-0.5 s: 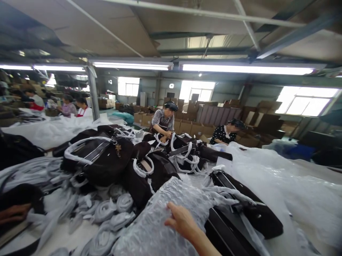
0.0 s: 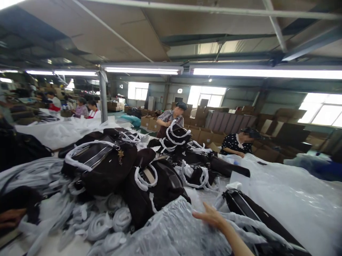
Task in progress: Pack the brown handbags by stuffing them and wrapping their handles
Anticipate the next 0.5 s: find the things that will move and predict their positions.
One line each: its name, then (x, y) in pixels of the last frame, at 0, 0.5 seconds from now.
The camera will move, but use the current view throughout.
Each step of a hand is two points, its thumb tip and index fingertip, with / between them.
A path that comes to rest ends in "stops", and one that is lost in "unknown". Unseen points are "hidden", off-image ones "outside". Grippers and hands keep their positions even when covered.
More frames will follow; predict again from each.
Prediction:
clear air-cushion stuffing: (174, 232) outside
right hand: (195, 212)/(198, 204) outside

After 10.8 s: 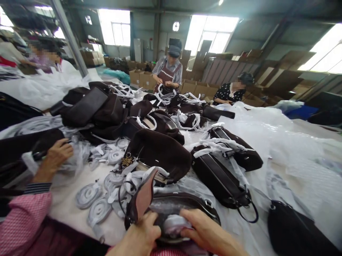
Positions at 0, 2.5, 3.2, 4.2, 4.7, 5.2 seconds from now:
dark brown handbag with white-wrapped handles: (174, 212) (169, 224) (175, 232) (176, 216) (180, 213) (202, 220)
left hand: (149, 246)/(158, 244) (142, 216)/(142, 224) (136, 196)/(137, 210) (146, 192)/(145, 194) (161, 174)/(158, 173) (137, 140)/(130, 141)
right hand: (184, 232)/(180, 228) (157, 223)/(154, 200) (144, 217)/(145, 219) (253, 242)/(260, 251) unknown

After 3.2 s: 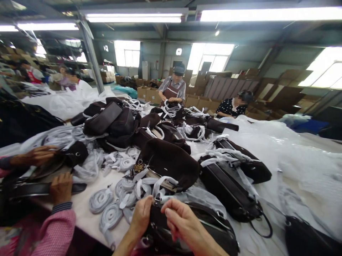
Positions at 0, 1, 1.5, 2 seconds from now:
dark brown handbag with white-wrapped handles: (190, 228) (188, 220) (192, 215) (213, 206)
left hand: (152, 196)/(152, 211) (159, 193)/(157, 197) (173, 177)/(170, 177) (160, 142)/(152, 143)
right hand: (163, 208)/(163, 213) (267, 249)/outside unknown

